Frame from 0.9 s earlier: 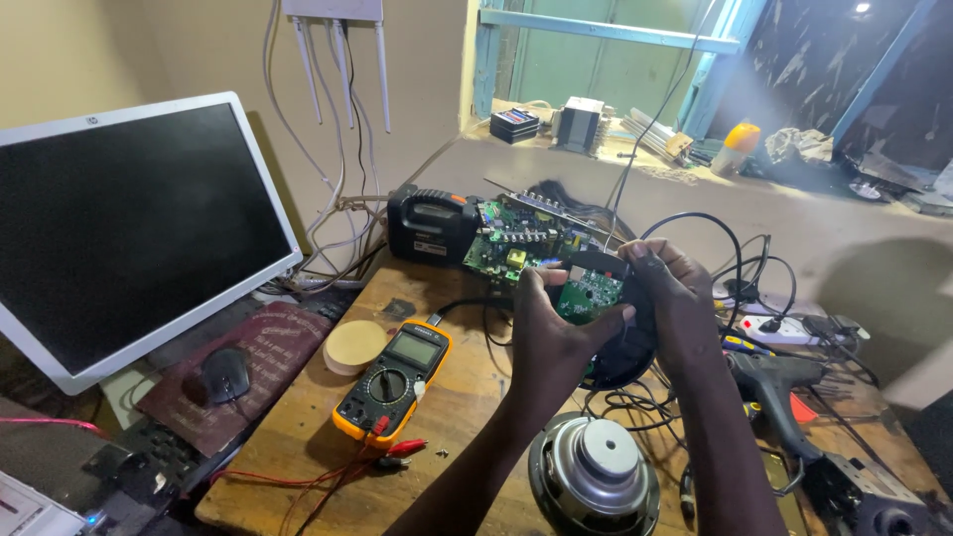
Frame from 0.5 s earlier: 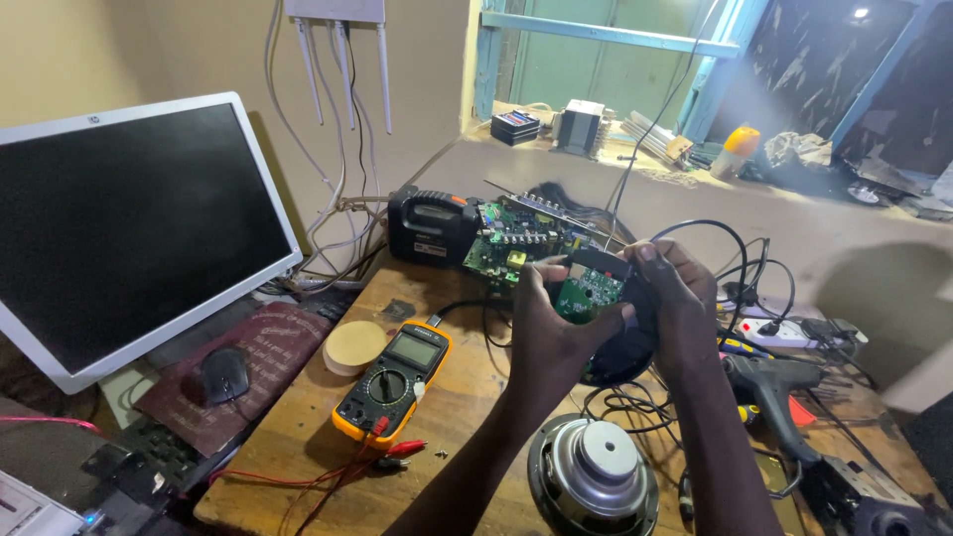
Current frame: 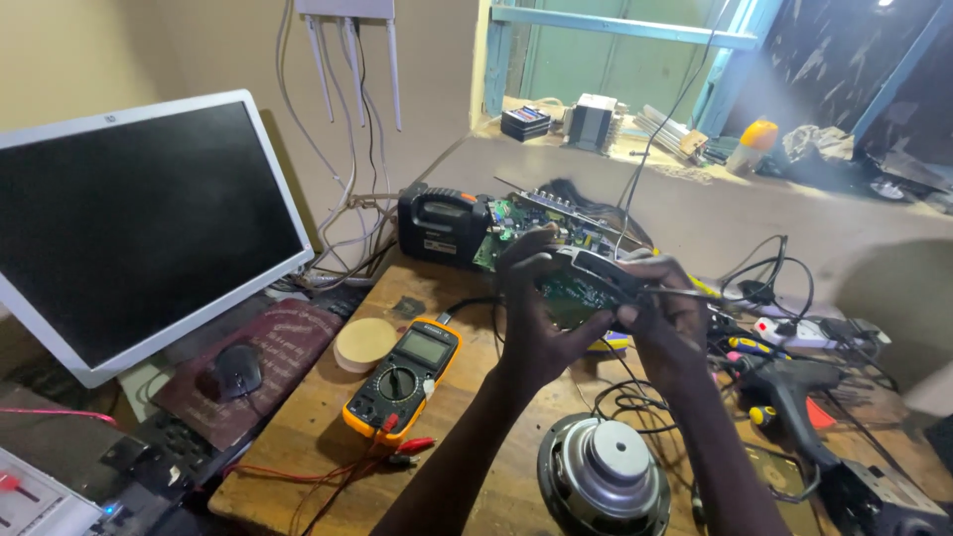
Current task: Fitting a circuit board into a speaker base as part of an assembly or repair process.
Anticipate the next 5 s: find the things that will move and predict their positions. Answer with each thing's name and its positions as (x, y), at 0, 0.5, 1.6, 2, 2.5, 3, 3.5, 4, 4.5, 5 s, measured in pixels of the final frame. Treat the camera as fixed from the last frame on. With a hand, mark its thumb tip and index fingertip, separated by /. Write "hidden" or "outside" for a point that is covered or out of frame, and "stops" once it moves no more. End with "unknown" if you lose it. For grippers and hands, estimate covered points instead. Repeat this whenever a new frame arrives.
green rectangular circuit board: (573, 296) (566, 276) (584, 262) (584, 260) (586, 259) (588, 264) (598, 277) (592, 298) (587, 305) (589, 306)
round black speaker base with cable: (593, 292) (591, 278) (599, 260) (600, 260) (609, 260) (607, 266) (612, 277) (605, 294) (603, 299) (603, 302)
left hand: (616, 310)/(555, 253) (604, 296)/(557, 239) (615, 294)/(560, 226) (597, 294)/(559, 242) (601, 296)/(555, 243) (605, 293)/(568, 255) (622, 311)/(581, 271) (548, 259)/(559, 230) (536, 266)/(553, 236) (544, 267)/(555, 240)
right hand: (621, 309)/(621, 268) (612, 320)/(624, 271) (665, 260)/(635, 227) (676, 251)/(645, 218) (678, 246)/(650, 222) (668, 245)/(645, 225) (673, 243)/(664, 240) (669, 245)/(657, 242) stops

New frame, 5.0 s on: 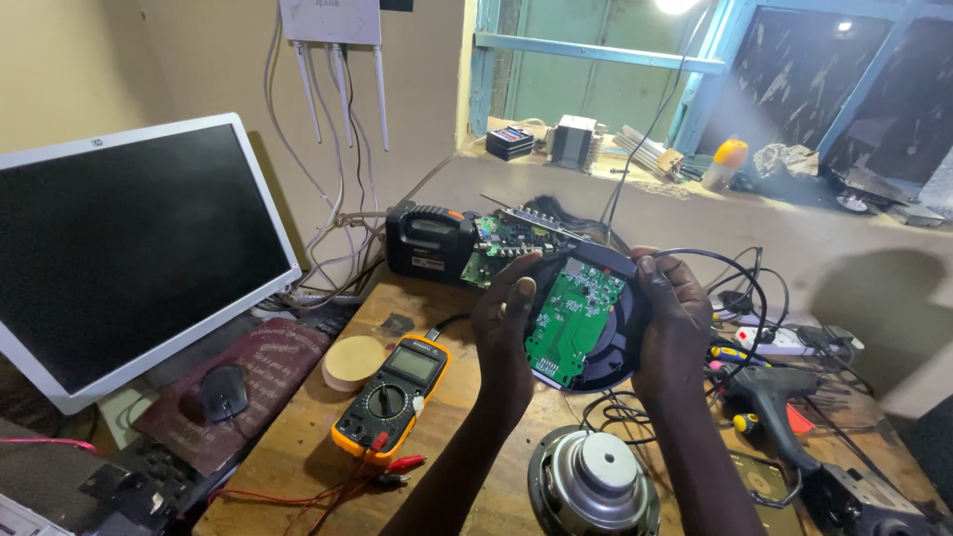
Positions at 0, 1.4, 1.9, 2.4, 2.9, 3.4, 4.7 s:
green rectangular circuit board: (572, 320) (599, 310) (592, 303) (590, 299) (585, 306) (605, 298) (617, 297)
round black speaker base with cable: (585, 316) (604, 310) (614, 300) (614, 295) (616, 301) (621, 305) (640, 303)
left hand: (528, 283)/(537, 256) (610, 322)/(555, 247) (625, 330)/(588, 264) (625, 333)/(590, 260) (617, 340)/(590, 267) (651, 329)/(600, 244) (658, 336)/(622, 249)
right hand: (643, 261)/(634, 255) (678, 263)/(670, 252) (655, 326)/(669, 315) (647, 343)/(664, 332) (665, 344)/(674, 329) (700, 280)/(689, 280) (749, 271)/(710, 291)

